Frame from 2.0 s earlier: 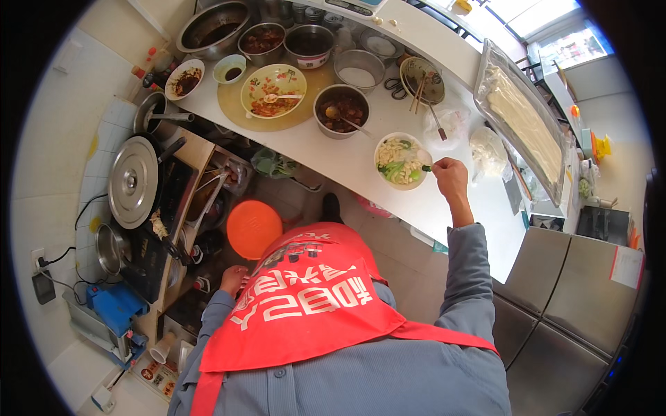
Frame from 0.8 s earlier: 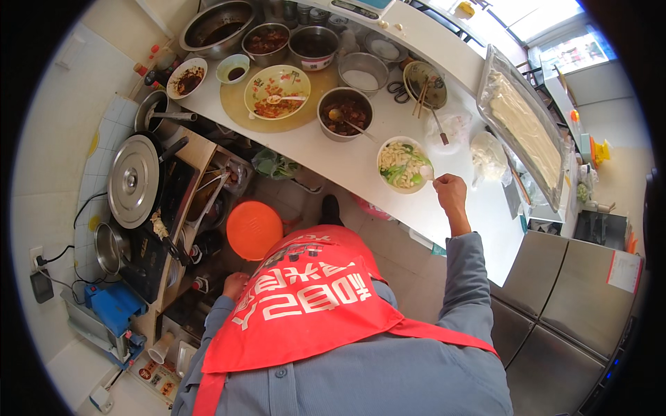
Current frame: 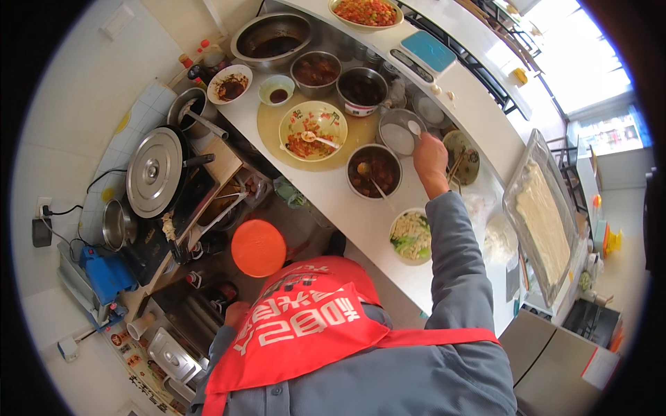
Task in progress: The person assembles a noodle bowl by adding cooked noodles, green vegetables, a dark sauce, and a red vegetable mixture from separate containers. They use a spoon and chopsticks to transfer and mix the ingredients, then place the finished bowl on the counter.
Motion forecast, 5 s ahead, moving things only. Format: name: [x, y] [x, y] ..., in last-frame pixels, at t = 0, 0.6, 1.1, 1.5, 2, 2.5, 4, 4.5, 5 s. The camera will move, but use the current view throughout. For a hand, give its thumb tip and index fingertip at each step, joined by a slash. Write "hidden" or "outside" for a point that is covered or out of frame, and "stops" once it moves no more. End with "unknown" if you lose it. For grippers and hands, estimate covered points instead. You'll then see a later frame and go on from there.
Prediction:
white bowl of noodles and greens: [413, 236] [413, 236] [413, 236] [413, 236] [413, 236] [413, 236] [425, 246] [379, 207] [305, 165]
small white seasoning spoon: [416, 130] [424, 130] [430, 129] [435, 129] [436, 242] [415, 143] [405, 140] stops
left hand: [247, 303]/[249, 306] [263, 323]/[263, 323] [251, 317]/[254, 318] [258, 319]/[255, 317] [238, 284]/[241, 286] [249, 286]/[253, 285] [401, 262]/[416, 234] [348, 228]/[359, 193] [278, 193]/[285, 161]
right hand: [423, 143]/[422, 142] [431, 114]/[436, 111] [437, 114]/[440, 113] [435, 138]/[435, 136] [434, 252]/[435, 248] [422, 149]/[424, 149] [451, 269]/[450, 267] [469, 215]/[467, 222] [377, 100]/[376, 105]

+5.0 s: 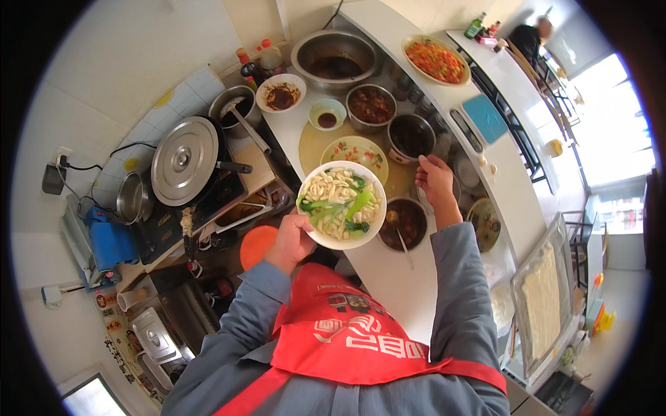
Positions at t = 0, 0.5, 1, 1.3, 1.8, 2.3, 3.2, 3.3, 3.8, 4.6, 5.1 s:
white bowl of noodles and greens: [341, 205] [351, 165] [358, 161] [359, 160] [360, 158] [366, 154] [369, 156] [360, 160] [318, 183] [348, 156] [361, 168]
small steel sauce ladle: [418, 158] [426, 152] [425, 149] [423, 149] [426, 147] [430, 155] [400, 142] [392, 125] [345, 119] [383, 139] [417, 146]
left hand: [309, 226]/[322, 194] [322, 180]/[336, 158] [330, 174]/[341, 151] [331, 173]/[341, 151] [333, 171]/[342, 149] [343, 168]/[349, 145] [343, 172]/[348, 146] [334, 176]/[338, 152] [294, 208]/[300, 182] [322, 174]/[328, 151] [335, 183]/[342, 160]
right hand: [423, 155]/[421, 158] [436, 150]/[437, 157] [431, 152]/[434, 158] [429, 148]/[431, 154] [433, 148]/[436, 155] [438, 143]/[434, 152] [437, 155]/[428, 166] [424, 132]/[414, 143] [351, 133]/[350, 133] [410, 173]/[409, 176] [424, 152]/[424, 157]

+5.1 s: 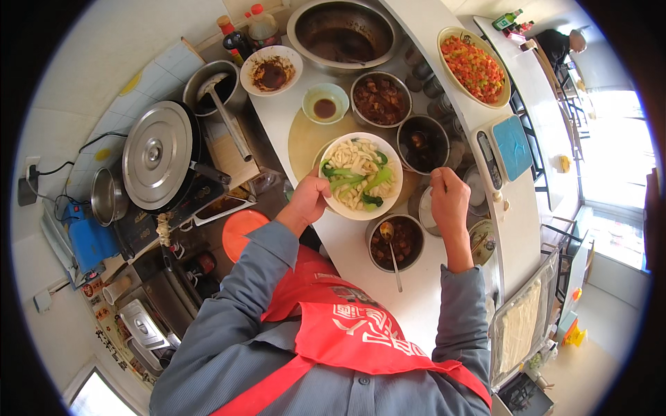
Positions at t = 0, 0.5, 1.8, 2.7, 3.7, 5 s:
white bowl of noodles and greens: [360, 176] [369, 168] [324, 207] [343, 265] stops
small steel sauce ladle: [428, 156] [437, 157] [432, 167] stops
left hand: [328, 193]/[338, 161] [337, 184]/[346, 150] [284, 227]/[300, 196] [313, 280]/[329, 251] stops
right hand: [437, 171]/[435, 175] [448, 176]/[444, 182] [438, 172]/[434, 171] [399, 248]/[400, 246] [399, 251]/[400, 250] [403, 253]/[403, 251]

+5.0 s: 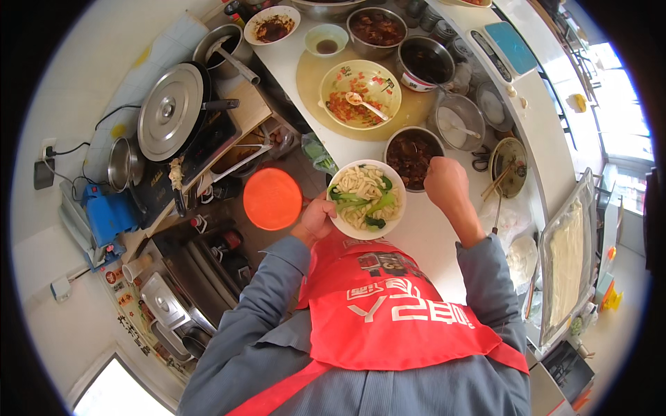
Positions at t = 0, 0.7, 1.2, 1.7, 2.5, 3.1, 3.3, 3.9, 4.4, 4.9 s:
white bowl of noodles and greens: [366, 199] [362, 199] [359, 199] [360, 198] [360, 196] [363, 186] [368, 183] [372, 181] [380, 180] [384, 170]
long metal serving spoon: [418, 167] [413, 180] [421, 168] [413, 168] [409, 170] [427, 179] [403, 198] [424, 201] [413, 197] [422, 187]
left hand: [334, 214]/[349, 186] [329, 216]/[345, 185] [327, 214]/[340, 186] [327, 214]/[342, 185] [328, 212]/[344, 184] [330, 205]/[341, 175] [336, 203]/[349, 168] [337, 202]/[351, 167] [346, 199]/[359, 161] [349, 190]/[362, 152]
right hand: [430, 173]/[430, 172] [420, 191]/[420, 196] [427, 182]/[429, 187] [423, 193]/[423, 191] [413, 183]/[413, 190] [440, 207]/[439, 217] [425, 222]/[428, 229] [445, 232]/[448, 236] [430, 205]/[436, 211] [455, 217]/[460, 223]

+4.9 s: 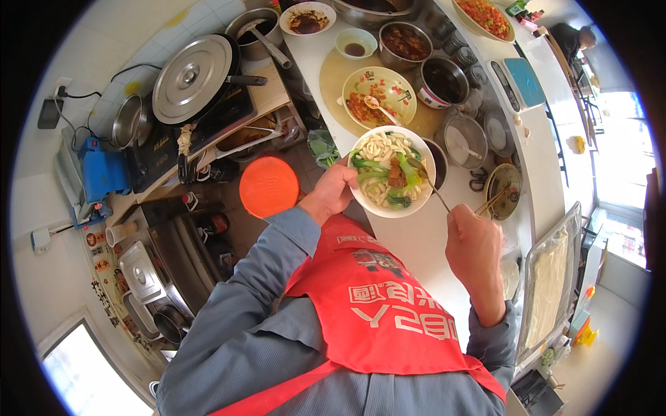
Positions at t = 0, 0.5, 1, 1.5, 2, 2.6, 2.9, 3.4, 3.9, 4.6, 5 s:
white bowl of noodles and greens: [391, 172] [390, 165] [356, 154] [341, 111] [339, 62] [285, 22] [293, 17] [304, 10] [302, 4] [320, 7] [332, 7]
long metal serving spoon: [432, 186] [446, 176] [421, 188] [414, 189] stops
long steel chili-oil ladle: hidden hidden hidden hidden hidden [379, 3] [370, 6] outside [378, 10] [391, 3] outside
left hand: [356, 184]/[373, 152] [354, 178]/[371, 149] [319, 174]/[332, 142] [299, 134]/[316, 102] [300, 77]/[317, 60] [249, 40]/[263, 27] [260, 34]/[270, 19] [276, 24]/[285, 12] [274, 17]/[287, 9] [297, 14]/[311, 10] [307, 15]/[321, 9]
right hand: [455, 221]/[459, 226] [462, 215]/[460, 219] [424, 198]/[423, 201] [440, 191]/[443, 189] [446, 110]/[448, 110] [394, 12]/[401, 19] [382, 16]/[390, 18] [394, 8]/[393, 10] [396, 16]/[395, 18] [413, 17]/[408, 18] outside

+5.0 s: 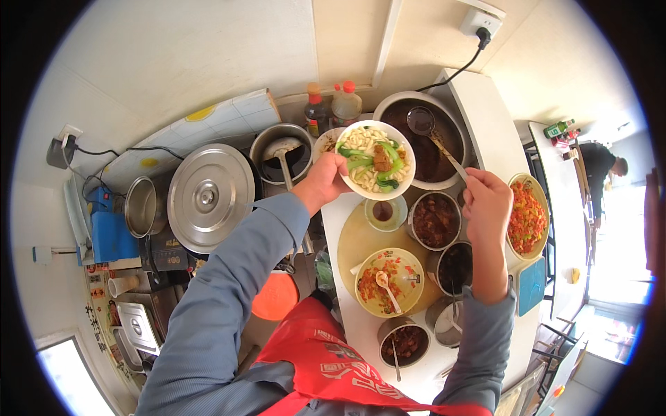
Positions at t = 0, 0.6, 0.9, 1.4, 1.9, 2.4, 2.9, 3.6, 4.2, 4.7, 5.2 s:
white bowl of noodles and greens: [375, 160] [376, 162] [376, 161] [363, 170] [388, 303] [390, 401] [387, 387] [391, 398] stops
long steel chili-oil ladle: [441, 147] [414, 169] [425, 167] [440, 187] [454, 208] [454, 208] [454, 208] [454, 208] [449, 179] [446, 164] [452, 159]
left hand: [345, 169]/[363, 155] [346, 171]/[362, 159] [344, 171]/[360, 158] [322, 182]/[341, 162] [342, 314]/[374, 280] [370, 399]/[394, 388] [374, 389]/[391, 382] [409, 263]/[402, 266] [421, 152]/[428, 156] [418, 155]/[428, 157] [425, 146]/[426, 143]
right hand: [470, 179]/[464, 173] [439, 218]/[439, 205] [460, 202]/[453, 196] [422, 172]/[417, 170] [458, 306]/[421, 297] outside/[408, 406] [410, 403]/[401, 388] [412, 415]/outside outside [378, 415]/[373, 415] [377, 411]/[372, 411]

